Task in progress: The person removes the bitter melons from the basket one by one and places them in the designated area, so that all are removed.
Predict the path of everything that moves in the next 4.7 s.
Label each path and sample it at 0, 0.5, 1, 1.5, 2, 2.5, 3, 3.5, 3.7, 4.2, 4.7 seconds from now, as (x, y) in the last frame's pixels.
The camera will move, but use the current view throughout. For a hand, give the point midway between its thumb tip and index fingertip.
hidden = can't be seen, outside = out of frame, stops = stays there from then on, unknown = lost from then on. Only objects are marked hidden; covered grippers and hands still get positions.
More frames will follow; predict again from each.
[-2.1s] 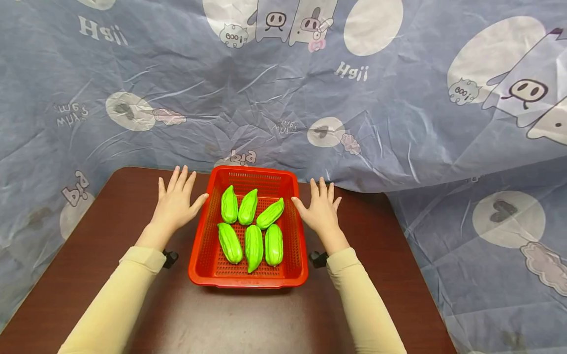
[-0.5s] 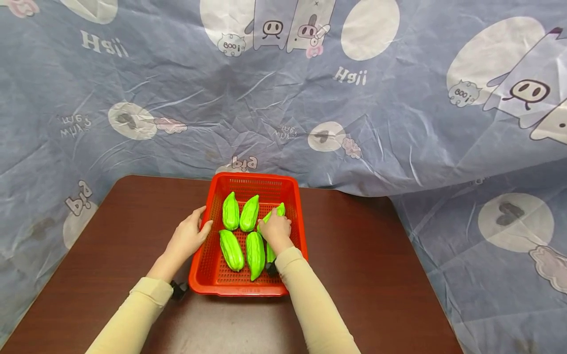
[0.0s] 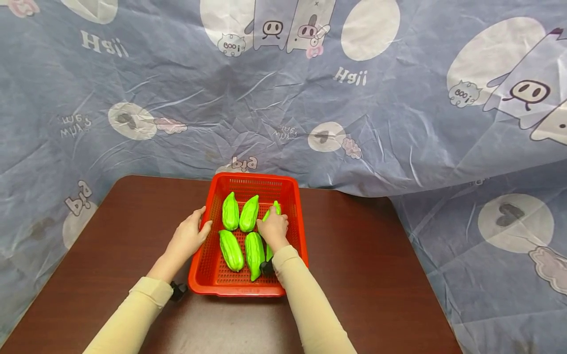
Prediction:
green bitter melon: (272, 216) (273, 194) (312, 186) (322, 210) (316, 218) stops
right hand: (270, 214) (275, 196) (317, 185) (331, 209) (327, 219) (327, 218) (330, 208) (312, 198) (299, 202) (277, 225) (277, 237)

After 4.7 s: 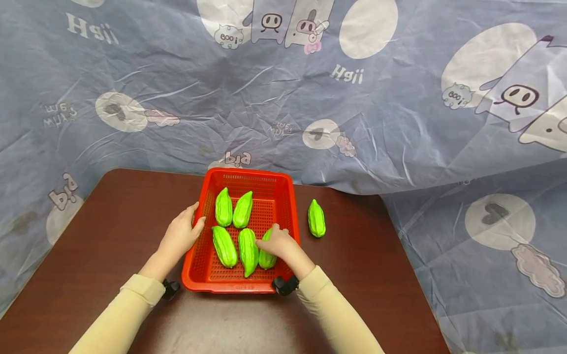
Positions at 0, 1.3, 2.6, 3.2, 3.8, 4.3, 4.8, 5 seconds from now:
green bitter melon: (267, 250) (266, 246) (313, 202) (332, 210) (333, 219) (330, 220) stops
right hand: (272, 234) (274, 232) (325, 198) (343, 209) (344, 218) stops

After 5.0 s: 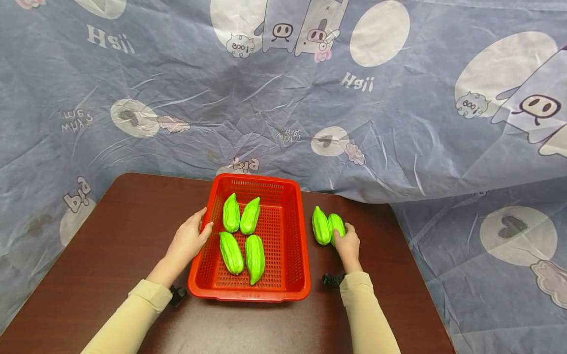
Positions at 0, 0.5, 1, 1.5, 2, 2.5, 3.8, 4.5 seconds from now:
green bitter melon: (255, 259) (255, 259) (255, 259) (255, 259) (255, 259) (255, 259) (257, 256) (272, 215)
right hand: (348, 227) (347, 214) (327, 199) (288, 203) (264, 216) (258, 229) (260, 243) (279, 202)

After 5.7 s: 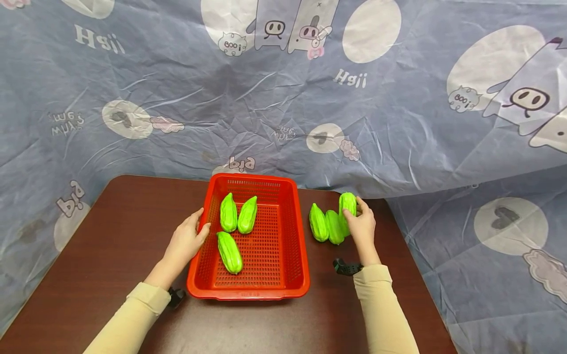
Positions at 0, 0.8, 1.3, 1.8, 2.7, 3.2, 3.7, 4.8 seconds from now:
green bitter melon: (347, 213) (351, 230) (348, 235) stops
right hand: (358, 203) (361, 221) (359, 227) (357, 224) (319, 197) (266, 209) (237, 226) (231, 248)

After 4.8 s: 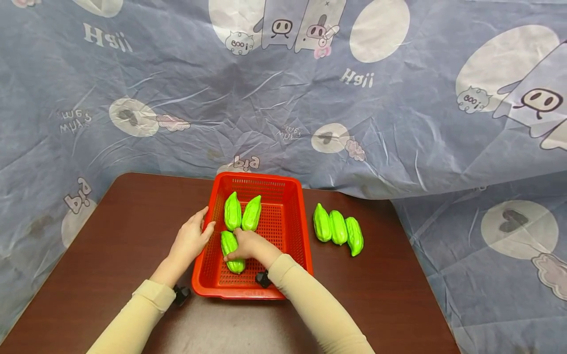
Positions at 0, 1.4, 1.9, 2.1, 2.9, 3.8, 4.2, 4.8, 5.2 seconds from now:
green bitter melon: (232, 252) (262, 216) (295, 206) (309, 206) (332, 228) (328, 255) (326, 259) stops
right hand: (235, 247) (269, 210) (303, 200) (317, 200) (342, 222) (337, 250) (335, 256) stops

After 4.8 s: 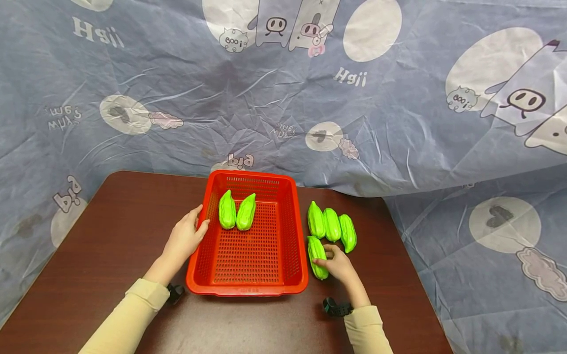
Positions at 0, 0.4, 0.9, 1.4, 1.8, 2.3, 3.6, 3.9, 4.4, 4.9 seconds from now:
right hand: (326, 254) (326, 253) (326, 252) (329, 241) (322, 221) (297, 201) (254, 212) (253, 214) (252, 215) (257, 214)

